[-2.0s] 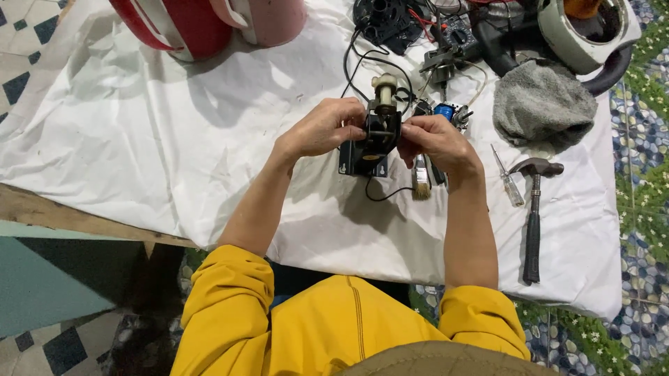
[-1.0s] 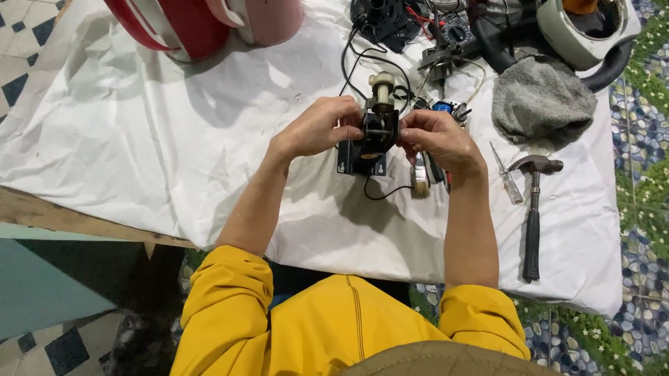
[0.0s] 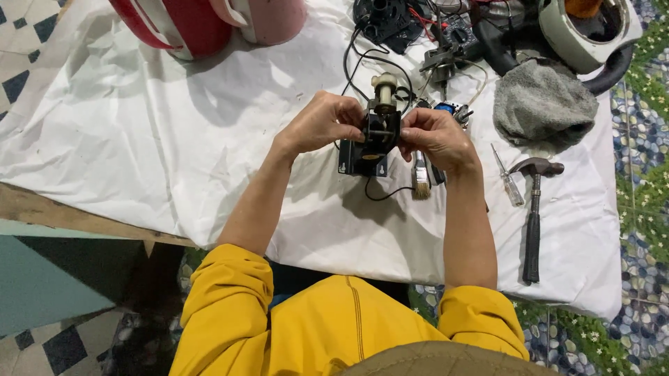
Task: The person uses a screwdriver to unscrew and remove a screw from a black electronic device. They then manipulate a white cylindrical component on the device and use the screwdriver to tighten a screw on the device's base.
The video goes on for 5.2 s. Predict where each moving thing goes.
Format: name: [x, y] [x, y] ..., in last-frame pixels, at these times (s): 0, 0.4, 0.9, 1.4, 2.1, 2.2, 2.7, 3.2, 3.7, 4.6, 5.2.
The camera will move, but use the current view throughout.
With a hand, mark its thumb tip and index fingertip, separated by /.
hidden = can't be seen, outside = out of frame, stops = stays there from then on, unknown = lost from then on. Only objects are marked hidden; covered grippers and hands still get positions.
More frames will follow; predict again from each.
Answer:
black metal bracket device with white cylinder: [374, 134] [375, 133] [378, 134] [378, 133] [378, 134] [378, 135] [375, 139] [364, 145] stops
metal pivot pin: [379, 133] [379, 132] [379, 133] [377, 132] [366, 133] [363, 132] [355, 134] [363, 125] [388, 126] stops
left hand: [363, 140]/[366, 126] [364, 139]/[366, 128] [361, 134]/[365, 128] [353, 135]/[361, 129] [346, 133]/[352, 132] [343, 134]/[350, 133] [338, 138]/[343, 139] [348, 133]/[346, 128] [373, 138]/[369, 135] [373, 133]/[368, 129] [369, 124]/[369, 126]
right hand: [399, 133]/[402, 131] [397, 132]/[401, 132] [396, 140]/[400, 134] [395, 140]/[399, 133] [406, 127]/[409, 125] [406, 125]/[409, 124] [413, 122]/[415, 122] [411, 125]/[413, 124] [410, 122]/[412, 122] [402, 125]/[409, 116] [398, 124]/[407, 108]

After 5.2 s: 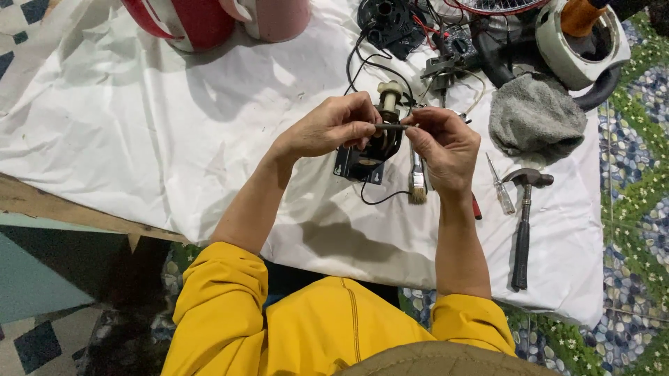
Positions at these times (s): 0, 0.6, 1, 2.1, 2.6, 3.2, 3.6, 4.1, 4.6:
left hand: [375, 126]/[376, 129] [374, 129]/[376, 131] [382, 137]/[383, 130] [386, 136]/[384, 132] [383, 136]/[383, 136] [381, 133]/[378, 135] stops
right hand: [404, 128]/[413, 113] [400, 132]/[407, 125] [394, 135]/[399, 124] [410, 137]/[407, 110] [414, 133]/[418, 114] [420, 125]/[420, 118] [417, 124]/[414, 119] [421, 122]/[411, 116] [407, 128]/[410, 111]

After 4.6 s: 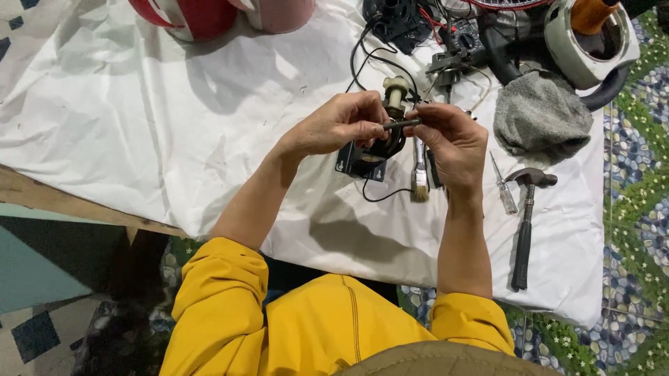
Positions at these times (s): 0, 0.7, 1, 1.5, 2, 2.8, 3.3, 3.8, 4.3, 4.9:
metal pivot pin: [400, 123] [402, 126] [402, 129] [401, 126] [401, 126] [403, 138] [392, 197] [364, 184] stops
small silver screw: [418, 121] [419, 125] [417, 128] [418, 125] [419, 125] [422, 139] hidden hidden hidden hidden
paintbrush with black and yellow handle: [420, 169] [420, 169] [420, 169] [420, 169] [420, 169] [420, 169] [420, 150] [460, 154] [385, 180] [386, 178]
left hand: [384, 128]/[380, 129] [386, 129]/[383, 132] [386, 134]/[385, 133] [387, 130]/[385, 130] [386, 129]/[383, 131] [384, 143]/[381, 139] [380, 198]/[374, 195] [358, 194]/[351, 187] stops
right hand: [414, 126]/[418, 108] [411, 127]/[418, 117] [423, 120]/[417, 120] [420, 125]/[412, 126] [416, 128]/[414, 123] [433, 130]/[420, 147] [421, 165]/[430, 162] [452, 170]/[453, 161] [373, 181]/[374, 180] [377, 178]/[377, 178]

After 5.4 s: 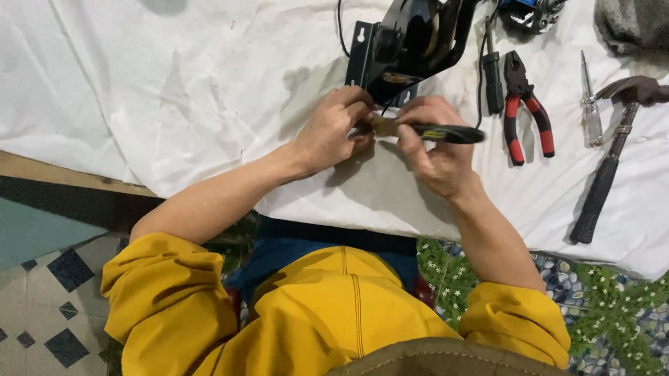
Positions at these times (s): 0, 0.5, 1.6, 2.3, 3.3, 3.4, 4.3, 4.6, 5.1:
metal pivot pin: [376, 124] [384, 124] [386, 127] [382, 129] [376, 127] [379, 125] [386, 125] stops
paintbrush with black and yellow handle: [426, 131] [436, 133] [452, 125] [443, 135] [433, 136] [421, 139] [429, 135] [438, 130] [447, 125]
right hand: [399, 124]/[397, 123] [404, 124]/[401, 129] [428, 110]/[426, 120] [412, 122]/[411, 130] [404, 122]/[404, 127] [391, 127]/[394, 132] [400, 124]/[406, 133] [410, 120]/[415, 130] [420, 110]/[423, 124]

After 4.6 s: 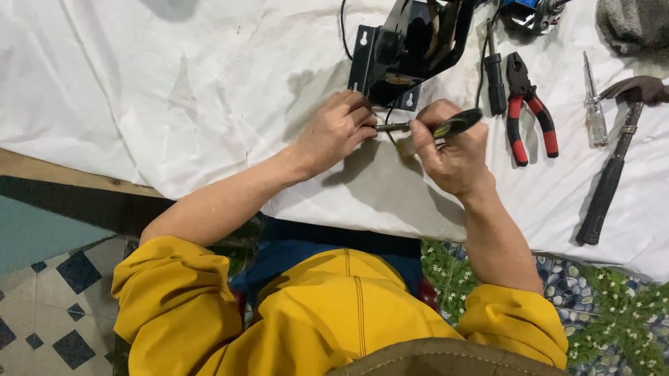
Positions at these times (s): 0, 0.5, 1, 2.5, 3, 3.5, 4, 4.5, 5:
paintbrush with black and yellow handle: [440, 131] [449, 126] [449, 123] [435, 131] [436, 132] [442, 128] [439, 127] [453, 124] [448, 132]
right hand: [412, 120]/[417, 131] [421, 110]/[425, 124] [422, 105]/[426, 118] [403, 121]/[407, 120] [407, 121]/[411, 130] [412, 113]/[419, 125] [411, 109]/[420, 119] [430, 101]/[432, 114] [417, 114]/[419, 119]

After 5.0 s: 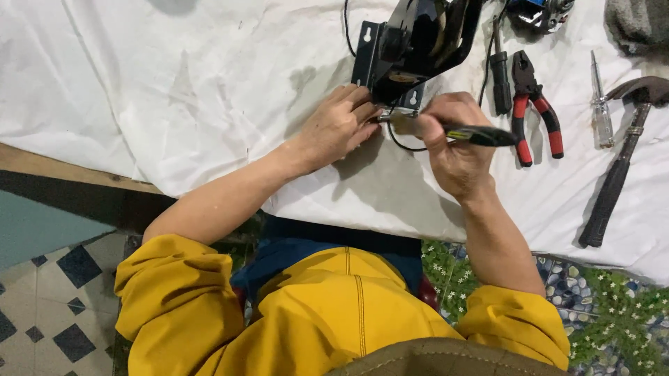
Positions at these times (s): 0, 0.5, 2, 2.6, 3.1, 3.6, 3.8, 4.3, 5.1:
paintbrush with black and yellow handle: [453, 132] [433, 135] [440, 132] [442, 131] [460, 126] [443, 129] [457, 127] [455, 127] [452, 130]
right hand: [422, 114]/[424, 119] [400, 123]/[404, 130] [411, 115]/[416, 120] [415, 116]/[421, 131] [435, 105]/[432, 117] [414, 114]/[421, 129] [431, 104]/[433, 113] [429, 106]/[428, 119] [426, 109]/[427, 119]

